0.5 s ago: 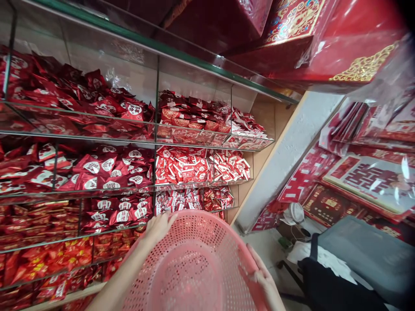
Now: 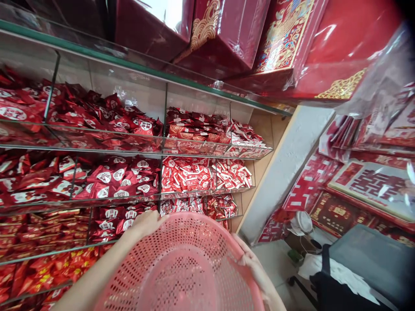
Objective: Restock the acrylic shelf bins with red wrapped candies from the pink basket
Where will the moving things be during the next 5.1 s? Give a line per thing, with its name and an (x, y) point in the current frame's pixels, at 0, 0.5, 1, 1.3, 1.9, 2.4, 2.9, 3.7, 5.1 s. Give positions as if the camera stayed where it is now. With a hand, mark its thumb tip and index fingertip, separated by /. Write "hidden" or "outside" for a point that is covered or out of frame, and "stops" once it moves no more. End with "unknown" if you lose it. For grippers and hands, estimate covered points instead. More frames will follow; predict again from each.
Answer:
pink perforated plastic basket: (183, 268) (188, 260) (183, 261) (180, 262) (178, 261) (176, 268) (172, 282) (168, 299) (178, 270)
red and white wrapped candy: hidden hidden hidden hidden hidden (194, 183) (183, 195) (159, 259) (161, 260)
left hand: (170, 213)/(161, 222) (170, 219)/(168, 218) (166, 220)/(165, 220) stops
right hand: (240, 259)/(233, 234) (234, 257)/(229, 233) (228, 254)/(224, 235) (217, 210)/(216, 198) (205, 181)/(202, 177) (203, 182)/(201, 181) (193, 192)/(193, 192) (168, 258)/(168, 258) (212, 182)/(216, 184)

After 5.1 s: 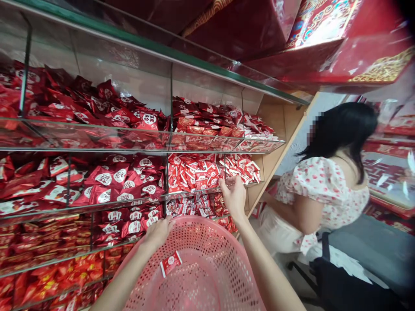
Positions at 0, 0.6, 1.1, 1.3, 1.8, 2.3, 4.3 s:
pink perforated plastic basket: (189, 272) (190, 271) (189, 281) (185, 294) (184, 291) (186, 273) (188, 290)
red and white wrapped candy: hidden (227, 179) (219, 188) (180, 231) (170, 261) (172, 257) (172, 257)
right hand: (223, 180)/(227, 182) (224, 178)/(225, 182) (230, 188)/(231, 190) (192, 222)/(196, 226) (176, 250)/(182, 250) (189, 216)/(189, 222) (194, 263)/(190, 250)

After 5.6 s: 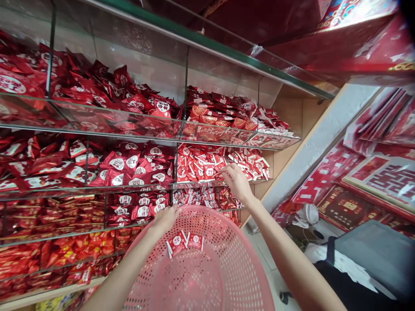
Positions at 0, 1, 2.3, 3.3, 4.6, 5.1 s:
pink perforated plastic basket: (193, 265) (190, 263) (194, 268) (189, 267) (193, 253) (191, 268)
red and white wrapped candy: (220, 175) (196, 235) (197, 238) hidden hidden hidden
red and white wrapped candy: hidden hidden (230, 170) (190, 233) stops
right hand: (225, 173)/(220, 172) (196, 226)/(191, 229) (233, 173)/(230, 169) (189, 228)/(187, 231) (211, 170)/(206, 162) (217, 185)/(215, 185)

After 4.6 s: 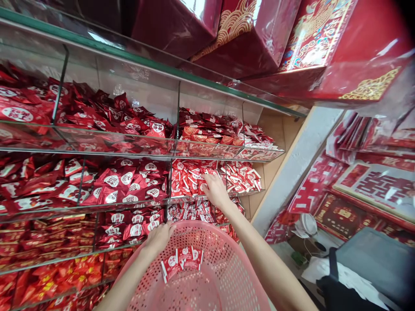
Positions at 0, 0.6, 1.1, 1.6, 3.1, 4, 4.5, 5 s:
pink perforated plastic basket: (189, 275) (188, 292) (184, 297) (184, 298) (186, 283) (189, 277) (189, 285) (186, 289)
red and white wrapped candy: hidden (200, 201) (179, 271) (159, 298) hidden (191, 253) (191, 253) hidden
red and white wrapped candy: hidden hidden hidden hidden hidden hidden (213, 188) (182, 248)
right hand: (205, 184)/(201, 176) (211, 199)/(209, 199) (185, 259)/(188, 260) (168, 284)/(171, 283) unknown

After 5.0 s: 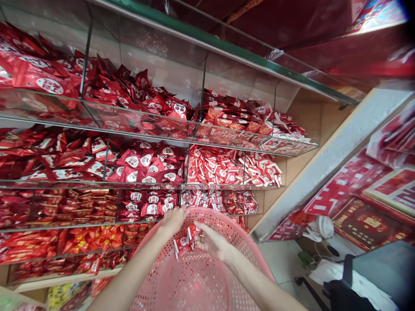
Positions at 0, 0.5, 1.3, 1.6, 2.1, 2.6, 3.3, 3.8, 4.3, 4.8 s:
pink perforated plastic basket: (196, 266) (197, 267) (197, 266) (197, 266) (197, 265) (197, 266) (196, 266) (197, 261) (200, 256) (201, 259)
red and white wrapped candy: (195, 231) (192, 232) (188, 235) stops
right hand: (196, 223)/(196, 226) (192, 227)/(196, 229) (187, 232)/(189, 233) (189, 230)/(191, 229) (194, 230)/(194, 226) (198, 228)/(198, 229) (190, 242)/(197, 237) unknown

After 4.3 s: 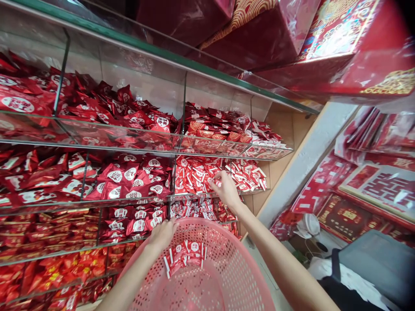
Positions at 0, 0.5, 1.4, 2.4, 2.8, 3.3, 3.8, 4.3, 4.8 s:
pink perforated plastic basket: (192, 273) (194, 276) (192, 287) (191, 286) (192, 278) (192, 273) (193, 274) (190, 285) (192, 284)
red and white wrapped candy: hidden (211, 182) (213, 184) (195, 245) stops
red and white wrapped candy: hidden hidden hidden hidden hidden hidden (214, 177) (205, 213) (193, 242)
right hand: (212, 182)/(215, 180) (212, 185)/(214, 181) (214, 188)/(216, 182) (200, 249)/(197, 243) (195, 233)/(197, 229) (206, 186)/(203, 183) (211, 177)/(210, 178) (213, 211)/(211, 212) unknown

